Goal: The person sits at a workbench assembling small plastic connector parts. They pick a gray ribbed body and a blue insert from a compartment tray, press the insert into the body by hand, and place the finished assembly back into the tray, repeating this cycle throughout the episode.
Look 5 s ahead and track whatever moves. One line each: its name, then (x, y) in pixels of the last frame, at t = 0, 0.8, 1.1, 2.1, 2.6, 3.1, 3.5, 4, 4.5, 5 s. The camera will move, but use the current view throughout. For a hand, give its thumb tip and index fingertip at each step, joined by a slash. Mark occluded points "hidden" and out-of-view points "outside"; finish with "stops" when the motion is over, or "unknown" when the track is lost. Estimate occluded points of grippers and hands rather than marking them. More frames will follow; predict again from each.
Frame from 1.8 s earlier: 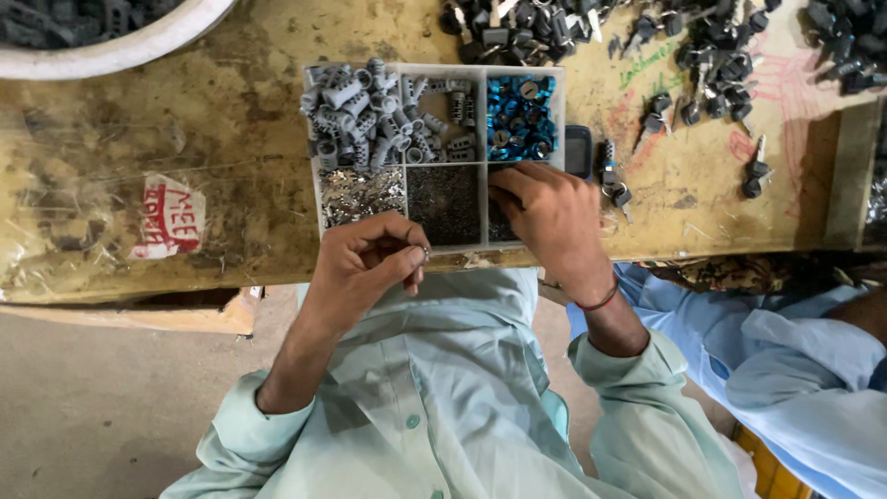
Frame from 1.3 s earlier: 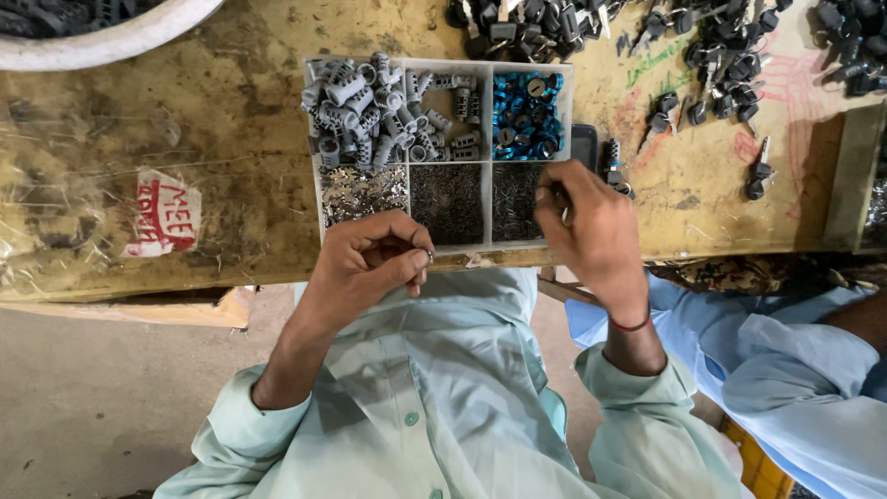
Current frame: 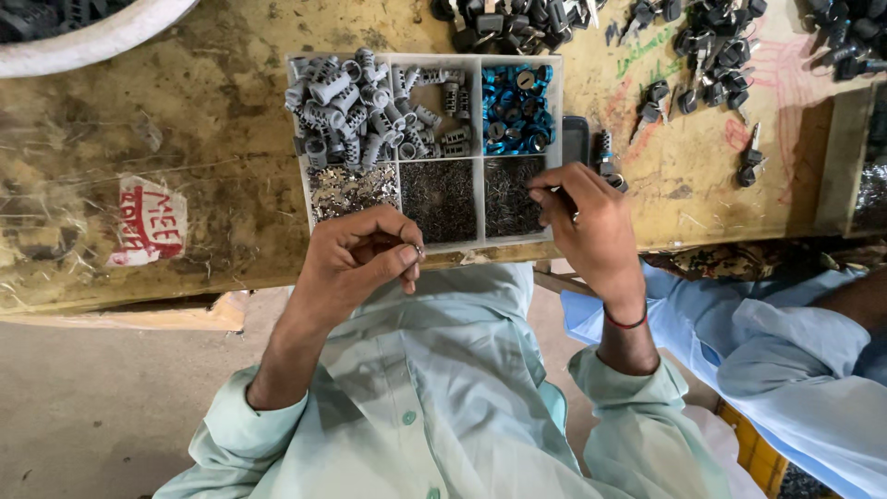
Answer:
small metal shutter plate: (419, 251) (428, 241) (440, 234) hidden hidden hidden hidden hidden hidden hidden
gray ribbed lock body: hidden hidden (477, 106) (456, 239) (456, 226) (456, 210) (468, 217) (459, 240) (461, 244) (466, 239)
shiny blue cap: hidden hidden hidden hidden hidden hidden (496, 196) (486, 218) (474, 245) (480, 240)
black-headed keys on a ring: (613, 176) (613, 176) (613, 176) (613, 176) (613, 176) (613, 176) (613, 176) (613, 176) (613, 176) (528, 209)
gray lock body with blue cap: (603, 147) (603, 147) (603, 147) (603, 147) (603, 147) (603, 147) (603, 147) (603, 147) (603, 147) (585, 146)
left hand: (410, 250)/(414, 248) (420, 242)/(423, 240) (433, 235)/(439, 233) (449, 236)/(443, 234) (449, 235)/(447, 215) (448, 221)/(444, 214) (443, 247)/(462, 227) (450, 255)/(457, 213) (469, 251)/(467, 224) (476, 252)/(474, 223)
right hand: (540, 190)/(539, 181) (441, 113)/(444, 95) (482, 127)/(494, 107) (498, 247)/(460, 227) (528, 98)/(530, 78) (524, 101)/(526, 84) (507, 192)/(500, 179) (474, 239)/(470, 211) (628, 194)/(639, 166) (527, 211)/(563, 201)

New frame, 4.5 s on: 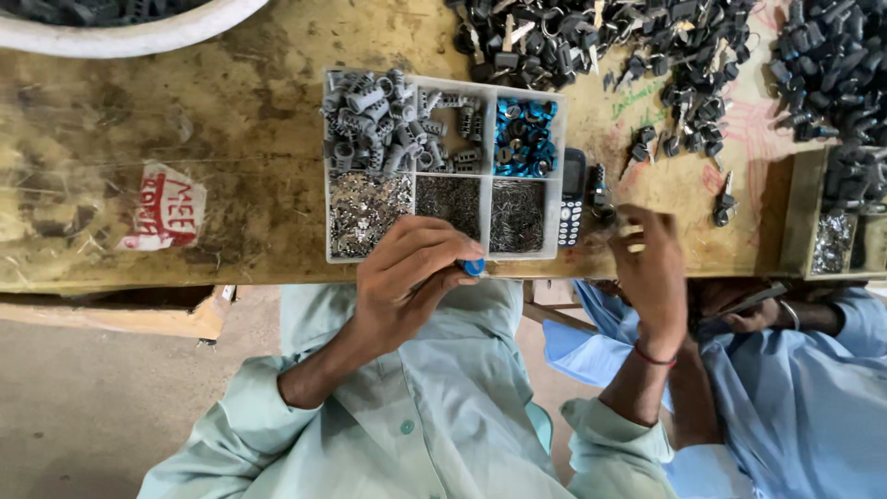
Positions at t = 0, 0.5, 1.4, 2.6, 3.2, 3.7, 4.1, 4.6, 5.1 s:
black-headed keys on a ring: (603, 209) (527, 237) hidden hidden hidden hidden hidden hidden hidden
gray lock body with blue cap: (599, 180) (583, 181) (554, 181) hidden (492, 223) (495, 225) (496, 229) hidden hidden
left hand: (468, 273)/(470, 246) (474, 274)/(475, 246) (405, 258)/(406, 245) (388, 236)/(387, 223) (378, 228)/(377, 215) (373, 228)/(373, 209) (373, 227)/(371, 211) (393, 233)/(390, 219) (439, 253)/(450, 238)
right hand: (613, 233)/(624, 208) (522, 240)/(556, 233) (519, 160)/(522, 130) (453, 222)/(447, 204) (456, 220)/(455, 211) (453, 221)/(454, 213) (452, 226)/(455, 213) (450, 238)/(451, 231) (466, 251)/(460, 255)

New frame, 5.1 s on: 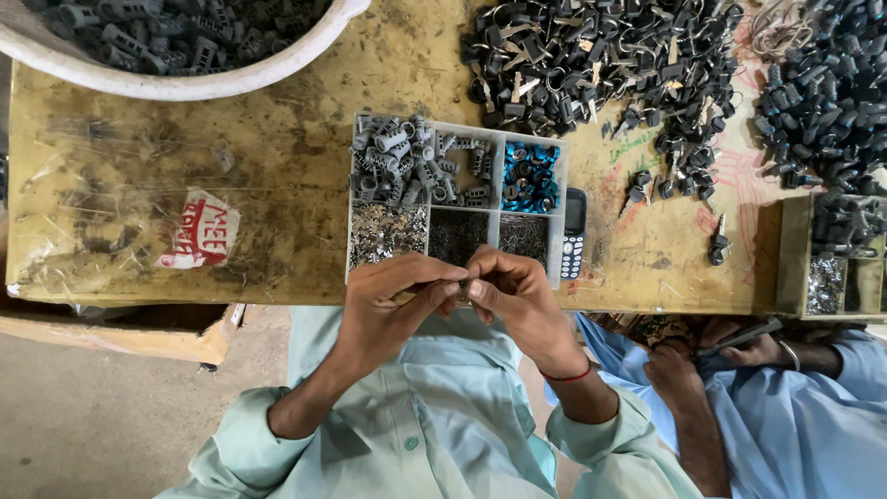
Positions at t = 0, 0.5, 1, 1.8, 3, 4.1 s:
small metal shutter plate: (462, 284) (466, 297) (462, 310) (460, 277) (464, 278) (454, 278)
left hand: (449, 286)/(460, 272) (448, 301)/(461, 287) (453, 315)/(456, 299) (455, 280)/(456, 272) (453, 280)/(459, 277) (446, 279)/(451, 278)
right hand: (474, 284)/(468, 288) (472, 296)/(470, 299) (470, 308)/(472, 274) (522, 264)/(527, 251) (471, 286)/(477, 278) (457, 173)/(463, 155)

